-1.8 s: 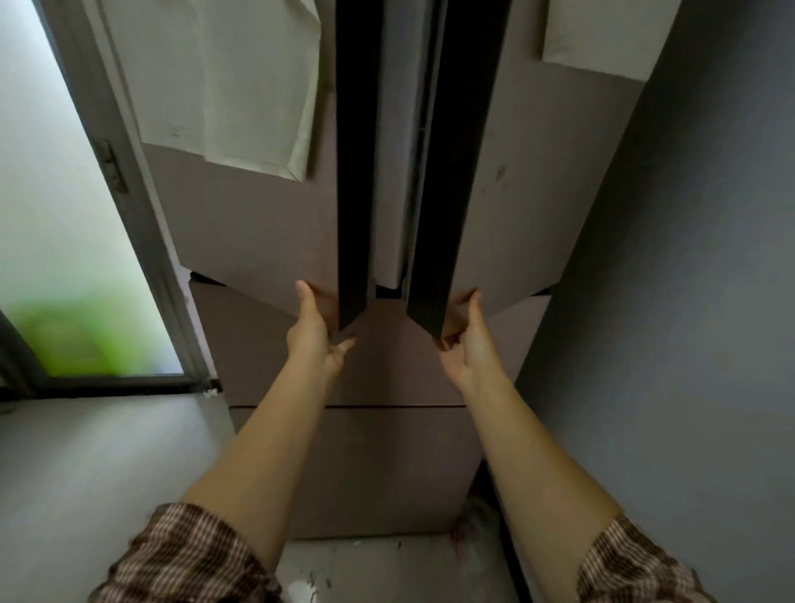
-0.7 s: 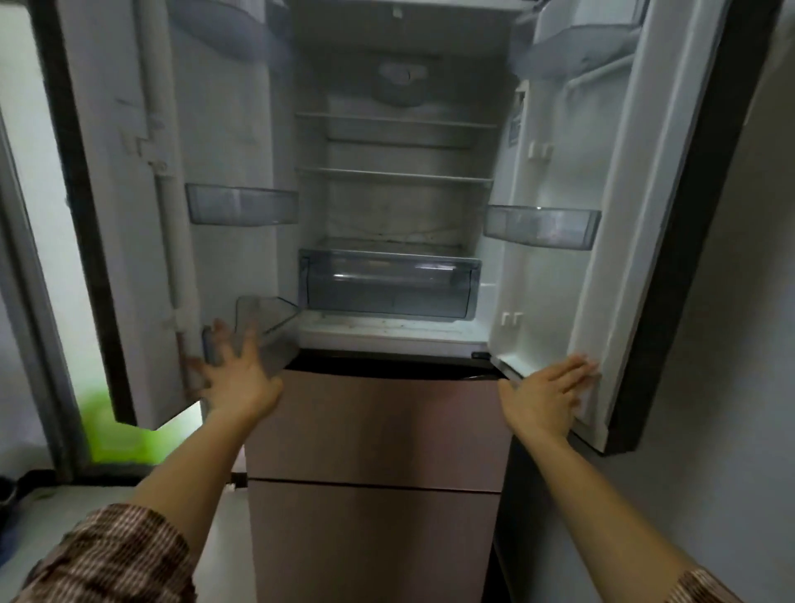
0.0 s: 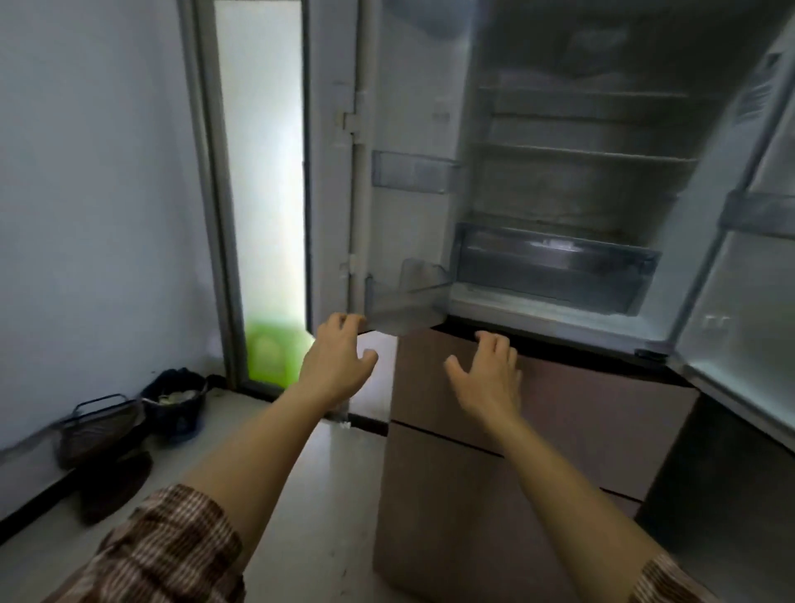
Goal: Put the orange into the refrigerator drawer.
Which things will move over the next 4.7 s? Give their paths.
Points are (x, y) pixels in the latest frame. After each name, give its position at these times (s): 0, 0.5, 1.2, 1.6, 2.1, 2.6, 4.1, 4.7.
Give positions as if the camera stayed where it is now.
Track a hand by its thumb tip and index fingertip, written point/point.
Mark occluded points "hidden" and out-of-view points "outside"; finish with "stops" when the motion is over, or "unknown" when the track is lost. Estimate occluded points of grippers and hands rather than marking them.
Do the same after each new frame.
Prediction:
left hand: (369, 347)/(362, 318) outside outside outside outside outside outside outside
right hand: (452, 353)/(480, 332) (10, 479)/(43, 451) outside outside outside outside outside outside/(7, 364)

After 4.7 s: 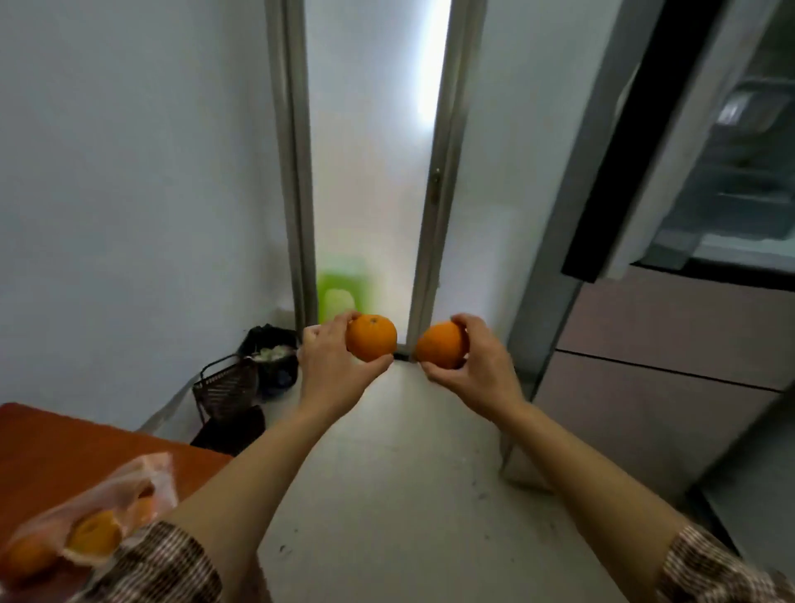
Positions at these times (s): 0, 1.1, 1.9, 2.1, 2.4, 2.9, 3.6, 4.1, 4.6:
clear plastic refrigerator drawer: (739, 205) (739, 205) (739, 205) (734, 190) (743, 207) stops
orange: (371, 337) (752, 214) (709, 154) (721, 150) (727, 159) (696, 218) stops
orange: (441, 346) outside (758, 156) (777, 151) (785, 156) (761, 223) stops
left hand: (393, 355)/(359, 312) (772, 227)/(748, 201) (726, 156)/(698, 144) (739, 153)/(711, 147) (741, 164)/(717, 165) (726, 182)/(712, 200) (770, 186)/(748, 184) (677, 265)/(658, 252) (387, 424)/(357, 418)
right hand: (421, 365)/(448, 318) (794, 231)/outside (743, 157)/(766, 151) (758, 152)/(782, 147) (767, 160)/(785, 149) (758, 189)/(750, 207) (787, 196)/(779, 191) (703, 263)/(694, 258) (423, 407)/(421, 397)

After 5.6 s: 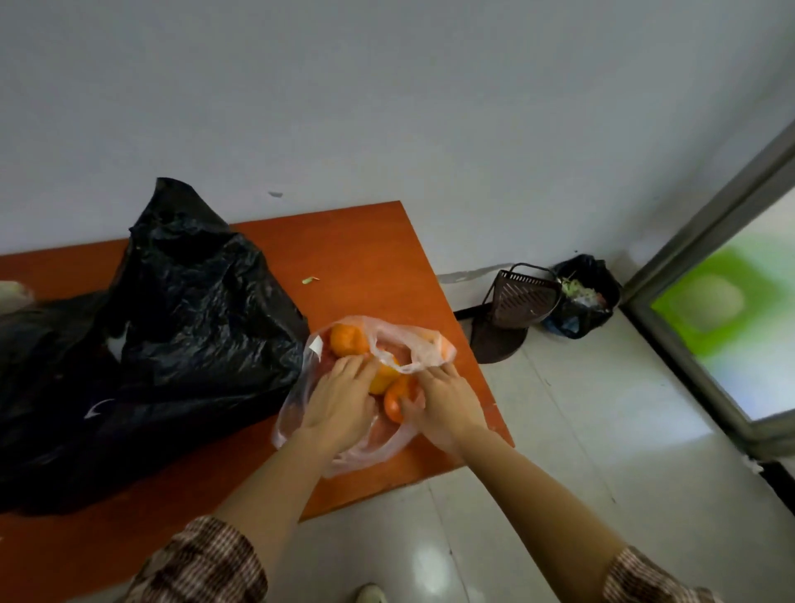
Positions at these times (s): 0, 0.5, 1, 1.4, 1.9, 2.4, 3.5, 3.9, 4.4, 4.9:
yellowish orange: (381, 377) (373, 382) (382, 419) outside hidden hidden hidden hidden hidden hidden
orange: (400, 399) (403, 396) (466, 486) hidden hidden hidden hidden hidden hidden hidden
left hand: (366, 395)/(378, 363) (379, 394)/(377, 353) (415, 459)/(388, 381) outside unknown
right hand: (400, 393)/(408, 374) (394, 413)/(407, 361) (435, 505)/(475, 419) outside unknown

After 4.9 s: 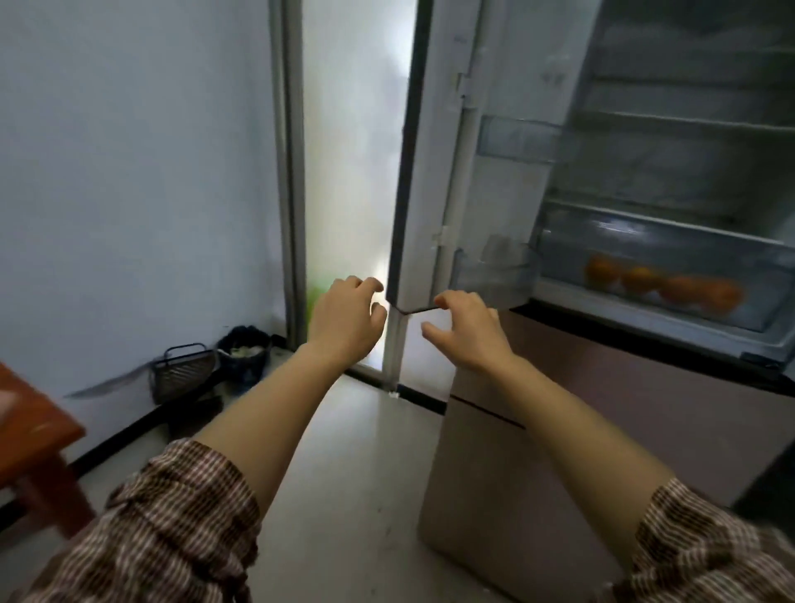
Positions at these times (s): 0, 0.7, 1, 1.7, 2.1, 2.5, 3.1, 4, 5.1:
orange: outside outside outside outside outside outside outside outside (548, 279)
orange: outside outside outside outside outside outside outside outside (634, 317)
left hand: (377, 299)/(378, 283) outside outside outside outside outside outside outside (575, 333)/(572, 270)
right hand: (422, 319)/(434, 300) outside outside outside outside outside outside outside (607, 349)/(647, 299)

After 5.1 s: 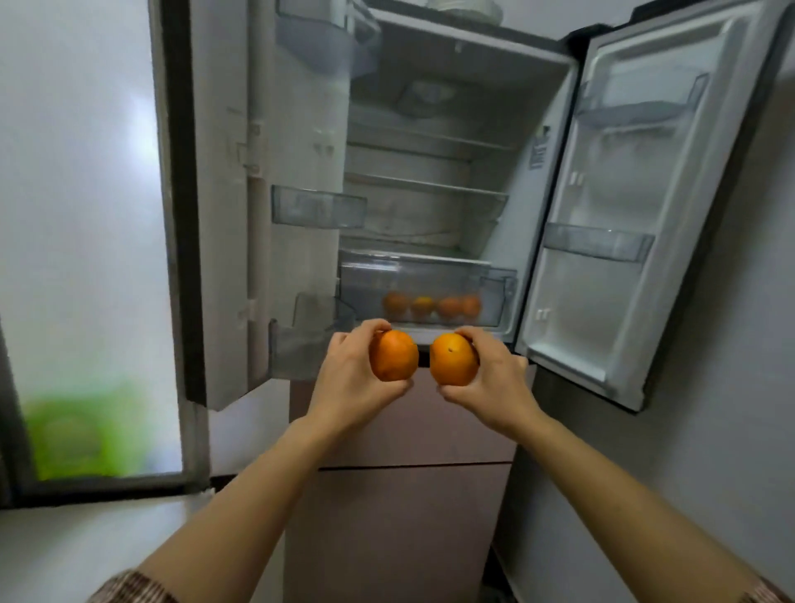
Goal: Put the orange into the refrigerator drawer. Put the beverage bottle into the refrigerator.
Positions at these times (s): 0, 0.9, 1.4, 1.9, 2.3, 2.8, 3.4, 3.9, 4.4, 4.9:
clear plastic refrigerator drawer: (426, 292) (426, 292) (426, 292) (426, 292) (423, 291) (418, 282) (414, 277) (437, 285) (437, 285) hidden
orange: (394, 356) (407, 226) (400, 252) (402, 268) (402, 268) (402, 268) (402, 268) (402, 268) (402, 268) hidden
orange: (453, 359) (433, 237) (423, 273) (398, 271) (398, 271) (398, 271) (398, 271) (398, 271) (398, 271) hidden
left hand: (411, 382)/(393, 325) (404, 249)/(390, 232) (387, 276)/(385, 279) (389, 248)/(380, 253) (417, 266)/(411, 256) (414, 259)/(409, 253) (409, 264)/(404, 248) (409, 315)/(401, 297) (284, 451)/(267, 422) unknown
right hand: (436, 386)/(450, 336) (422, 251)/(435, 234) (420, 271)/(421, 277) (423, 250)/(421, 257) (445, 274)/(445, 263) (436, 274)/(441, 251) (426, 278)/(434, 251) (436, 320)/(437, 294) (347, 441)/(335, 393) outside

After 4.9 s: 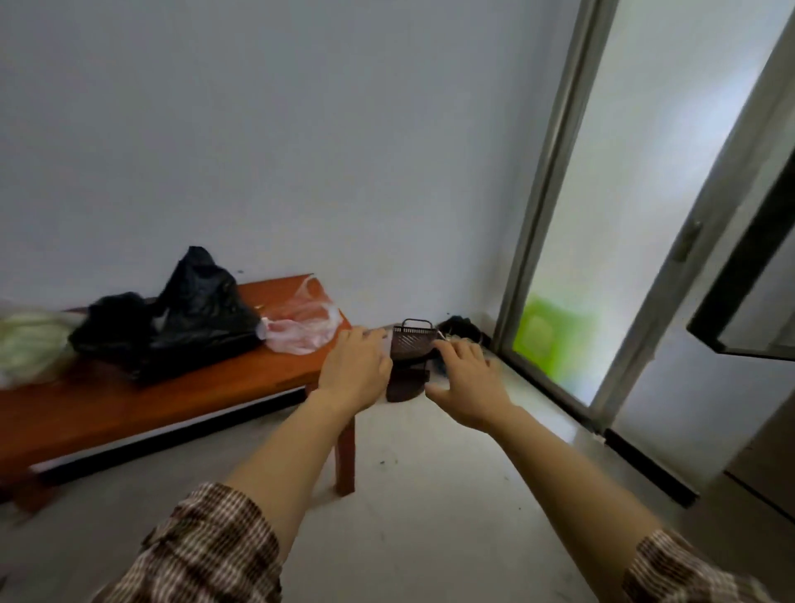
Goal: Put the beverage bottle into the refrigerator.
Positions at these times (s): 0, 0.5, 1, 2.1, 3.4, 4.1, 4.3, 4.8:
black plastic bag: (174, 321) (174, 321) (161, 303) (162, 311) (110, 288) stops
yellow beverage bottle: hidden hidden hidden (127, 323) (150, 269) (134, 233) (135, 216) (264, 337)
left hand: (383, 348)/(381, 327) (157, 331)/(162, 315) (140, 327)/(149, 312) (112, 318)/(116, 322) (148, 275)/(155, 263) (154, 257)/(146, 228) (158, 244)/(150, 209) (285, 354)/(298, 302)
right hand: (424, 382)/(433, 337) (209, 343)/(220, 309) (170, 306)/(173, 290) (141, 328)/(135, 306) (172, 244)/(164, 252) (145, 201)/(138, 211) (144, 180)/(135, 196) (277, 262)/(286, 281)

